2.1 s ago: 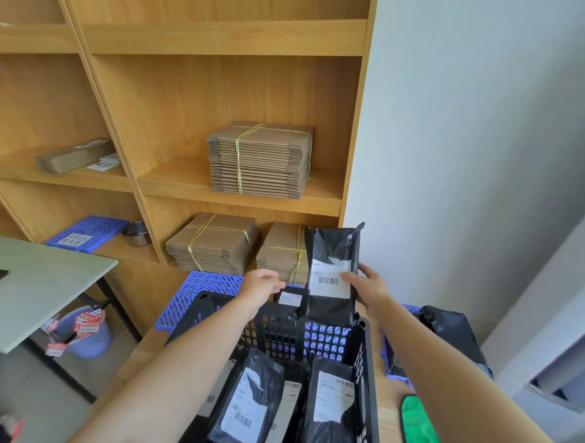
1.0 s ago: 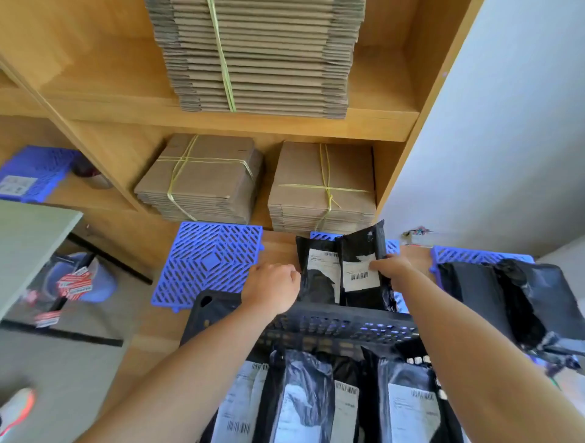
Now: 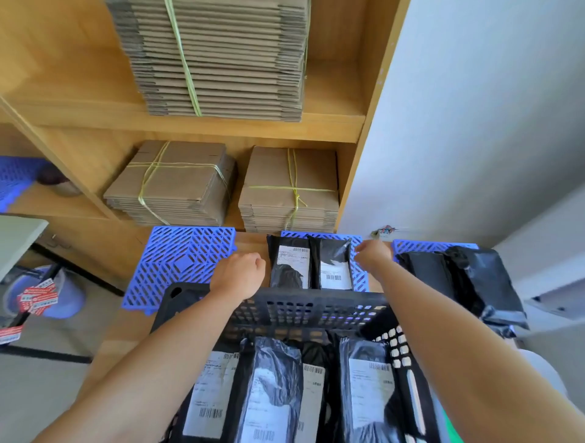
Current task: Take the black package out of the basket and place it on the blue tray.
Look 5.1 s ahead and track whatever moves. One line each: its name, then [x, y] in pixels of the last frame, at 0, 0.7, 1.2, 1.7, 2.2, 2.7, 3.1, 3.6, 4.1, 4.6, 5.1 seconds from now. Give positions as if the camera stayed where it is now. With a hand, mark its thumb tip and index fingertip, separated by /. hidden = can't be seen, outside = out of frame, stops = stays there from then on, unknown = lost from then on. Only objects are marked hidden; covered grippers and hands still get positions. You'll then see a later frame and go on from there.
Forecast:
black package with torn-corner label: [271, 395] [271, 395] [268, 405] [256, 405] [251, 325] [274, 297] [320, 261] [352, 234] [335, 263] stops
left hand: [254, 257]/[250, 274] [249, 341]/[230, 364] [251, 392]/[241, 399] [225, 388]/[231, 389] [203, 328]/[197, 334] [237, 306]/[242, 300] [232, 265]/[243, 256] [254, 253]/[259, 261] [256, 261]/[257, 271] [262, 252]/[265, 262] [297, 307]/[299, 323]
right hand: [360, 256]/[357, 254] [349, 359]/[347, 355] [344, 384]/[354, 407] [327, 385]/[337, 393] [264, 348]/[268, 332] [289, 323]/[292, 303] [335, 281]/[334, 270] [363, 242]/[364, 239] [347, 272]/[350, 273] [375, 255]/[370, 251] [394, 330]/[397, 340]

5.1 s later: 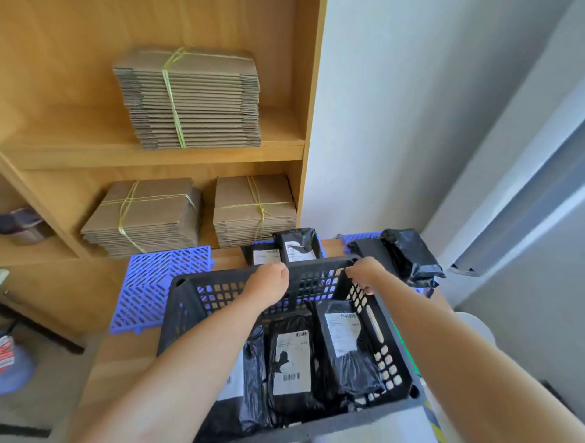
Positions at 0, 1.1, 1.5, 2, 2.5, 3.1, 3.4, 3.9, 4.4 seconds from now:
dark gray-black package with short label: [348, 345] [342, 345] [336, 340] [309, 274] [290, 249] [277, 226] [262, 247] [265, 257] [259, 251]
left hand: [281, 267]/[284, 282] [329, 340]/[324, 349] [321, 336]/[320, 336] [290, 271]/[282, 275] [259, 244]/[263, 244] [220, 239]/[226, 249] [219, 255]/[219, 268] [220, 256]/[219, 269] [232, 254]/[234, 251]
right hand: [349, 272]/[352, 277] [373, 300]/[375, 309] [367, 301]/[368, 306] [321, 271]/[322, 272] [301, 246]/[298, 234] [283, 217]/[287, 206] [265, 240]/[269, 234] [284, 249]/[285, 249] [288, 243]/[286, 247]

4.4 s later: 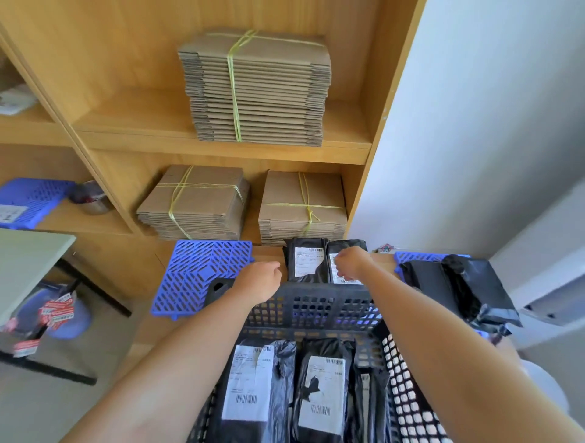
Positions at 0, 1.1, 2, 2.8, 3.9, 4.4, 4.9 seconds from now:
black package with hole in label: [324, 393] [321, 392] [349, 308] [272, 267] [181, 255] [191, 289] [169, 277]
left hand: [274, 265]/[277, 260] [274, 376]/[276, 363] [342, 309]/[333, 302] [240, 266]/[241, 258] [140, 246]/[147, 244] [153, 276]/[160, 275] [136, 251]/[142, 253]
right hand: [337, 261]/[334, 265] [344, 385]/[342, 388] [383, 305]/[376, 297] [274, 270]/[276, 262] [170, 245]/[173, 246] [184, 275]/[182, 275] [182, 251]/[179, 249]

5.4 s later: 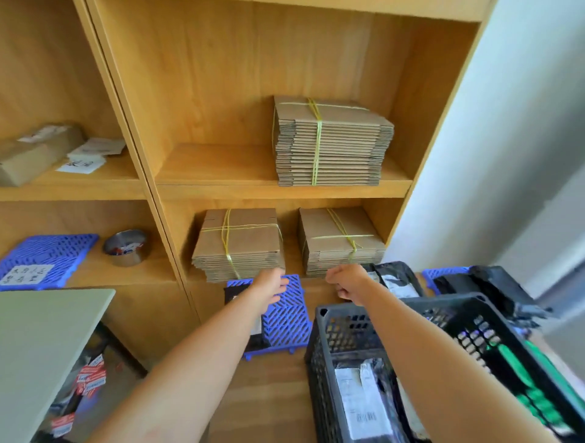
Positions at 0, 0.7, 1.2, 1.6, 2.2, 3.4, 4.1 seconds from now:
black package with wrinkled label: [440, 406] [440, 406] [440, 406] [440, 406] [434, 410] [435, 305] [379, 291]
left hand: [284, 271]/[288, 275] [382, 306]/[377, 309] [403, 339]/[410, 340] [389, 367]/[397, 368] [394, 380]/[397, 380] [414, 291]/[387, 286] [373, 284]/[373, 285]
right hand: [330, 283]/[328, 279] [448, 319]/[454, 323] [452, 343]/[454, 349] [441, 376]/[441, 376] [436, 384]/[444, 391] [456, 286]/[441, 292] [402, 288]/[391, 283]

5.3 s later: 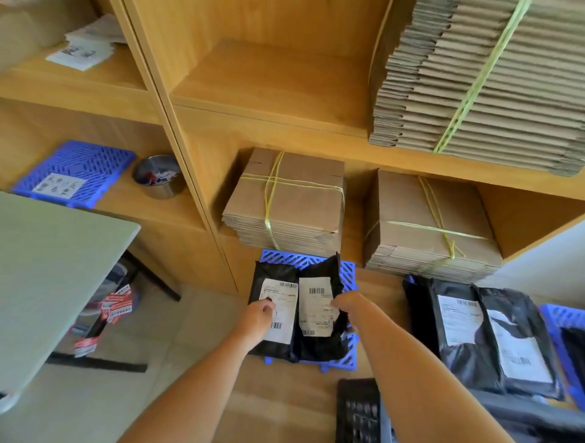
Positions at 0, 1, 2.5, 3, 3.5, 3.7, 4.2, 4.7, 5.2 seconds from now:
black package with wrinkled label: [321, 309] [338, 319] [338, 319] [338, 319] [338, 319] [338, 319] [338, 319] [338, 319] hidden
wide black package with folded label: outside outside outside outside outside outside [522, 372] [370, 293] [327, 310]
left hand: [266, 306]/[274, 308] [428, 332]/[440, 338] outside outside/[470, 429] outside/[531, 382] outside [454, 348]/[451, 345] [276, 292]/[286, 296] [273, 314]/[276, 307]
right hand: [333, 305]/[333, 303] [519, 353]/[491, 349] outside outside outside outside [536, 366]/[514, 346] [380, 288]/[380, 285] [334, 308]/[335, 306]

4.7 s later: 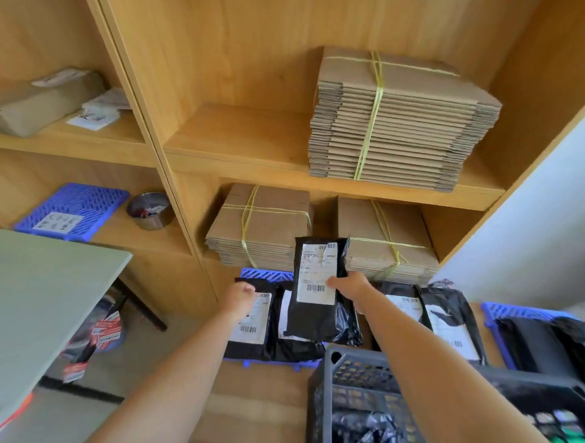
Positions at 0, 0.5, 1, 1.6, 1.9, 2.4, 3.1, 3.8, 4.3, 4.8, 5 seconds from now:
wide black package with folded label: [320, 289] [296, 315] stops
black package with long label: [364, 428] [364, 428] [364, 428] [364, 428] [364, 428] outside outside [427, 363] [409, 345] [362, 303] [337, 286]
left hand: [248, 295]/[255, 297] [248, 319]/[251, 314] [255, 306]/[256, 301] [346, 307]/[353, 315] [391, 374]/[386, 361] outside outside [456, 396]/[429, 364] [429, 375]/[414, 360] [362, 319]/[356, 313] [299, 295]/[301, 292]
right hand: [328, 285]/[330, 283] [302, 313]/[305, 313] [319, 303]/[320, 306] [412, 319]/[416, 326] [463, 380]/[471, 392] outside outside [505, 393]/[486, 376] [477, 368]/[462, 359] [399, 321]/[394, 316] [361, 293]/[360, 294]

